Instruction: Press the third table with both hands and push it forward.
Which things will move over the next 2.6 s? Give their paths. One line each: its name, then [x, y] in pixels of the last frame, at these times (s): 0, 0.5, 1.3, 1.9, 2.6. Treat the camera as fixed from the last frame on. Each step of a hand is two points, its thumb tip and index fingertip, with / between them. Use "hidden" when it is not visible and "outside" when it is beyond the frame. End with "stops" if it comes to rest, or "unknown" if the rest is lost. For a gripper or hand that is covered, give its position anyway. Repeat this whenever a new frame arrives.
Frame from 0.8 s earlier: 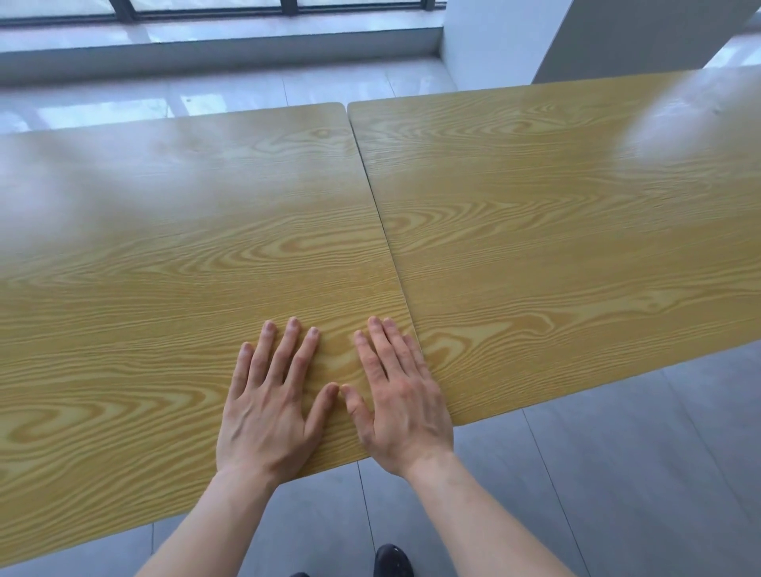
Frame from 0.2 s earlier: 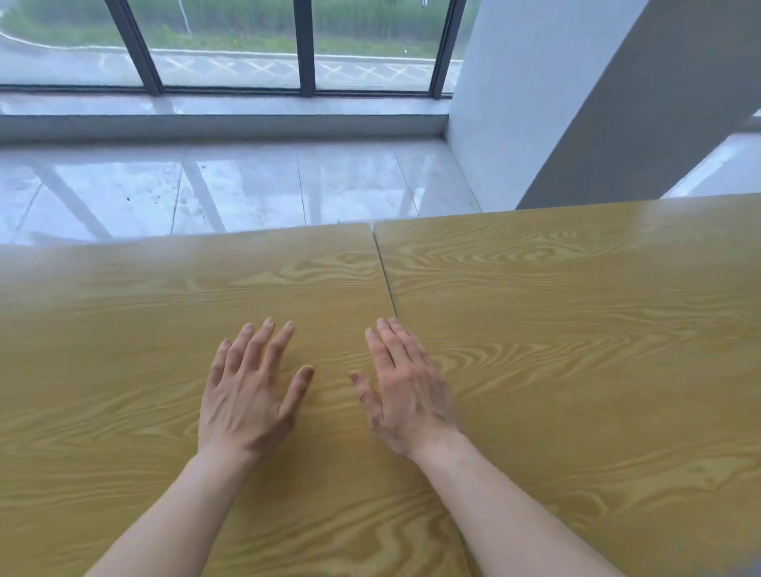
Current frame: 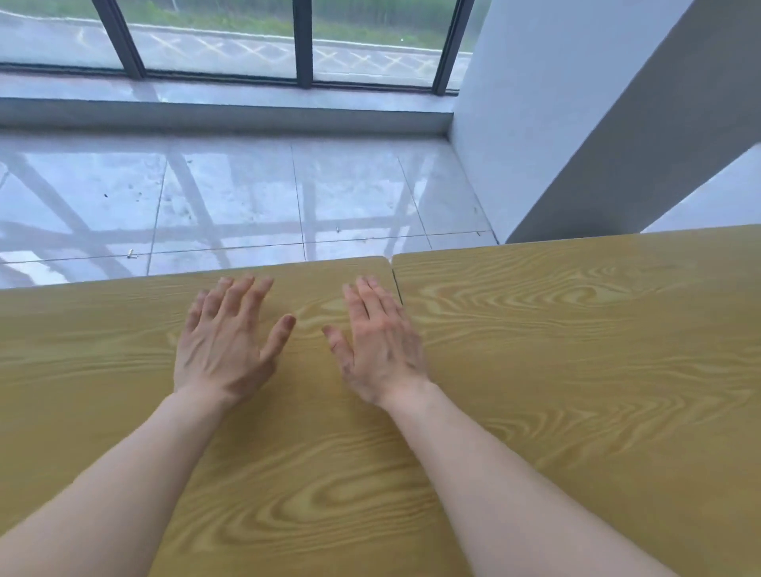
yellow wood-grain table: [178, 464] [189, 464] [194, 449] [169, 460] [169, 474]
left hand: [289, 316]/[266, 277] [305, 266]/[277, 286] [305, 262]/[280, 281] [323, 371]/[305, 327] [331, 372]/[308, 327]
right hand: [329, 321]/[352, 279] [314, 267]/[332, 267] [320, 267]/[337, 262] [345, 361]/[368, 317] [348, 367]/[369, 319]

